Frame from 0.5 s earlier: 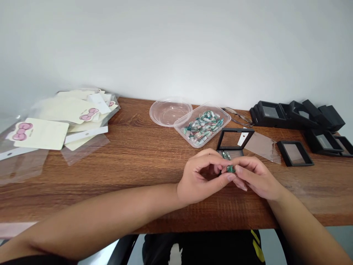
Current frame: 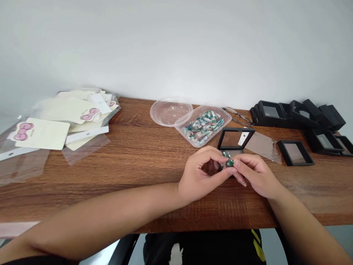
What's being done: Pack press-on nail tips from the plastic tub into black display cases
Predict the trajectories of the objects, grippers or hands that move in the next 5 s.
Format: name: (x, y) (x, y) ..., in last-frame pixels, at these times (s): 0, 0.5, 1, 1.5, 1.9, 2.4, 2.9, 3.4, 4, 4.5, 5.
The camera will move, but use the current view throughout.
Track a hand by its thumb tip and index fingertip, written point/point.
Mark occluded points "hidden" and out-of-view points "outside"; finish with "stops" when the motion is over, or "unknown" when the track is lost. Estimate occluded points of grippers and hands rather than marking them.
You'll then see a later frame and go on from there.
green press-on nail tip: (230, 163) (230, 158) (231, 157) (233, 159) (233, 160) (234, 160) (238, 159) (245, 155) (238, 156) (234, 156) (235, 156)
left hand: (235, 170)/(228, 165) (234, 168)/(231, 153) (233, 163)/(232, 158) (235, 167)/(230, 163) (234, 168)/(231, 166) (233, 169)/(232, 169) (234, 171)/(230, 170) (234, 171)/(229, 166) (232, 168)/(235, 163) (232, 169)/(234, 167) (233, 172)/(235, 172)
right hand: (231, 160)/(235, 177) (231, 160)/(231, 172) (233, 161)/(227, 166) (235, 161)/(229, 167) (233, 159)/(229, 170) (234, 158)/(233, 170) (238, 153)/(240, 171) (247, 157)/(237, 169) (239, 156)/(246, 170) (236, 156)/(239, 166) (240, 160)/(241, 160)

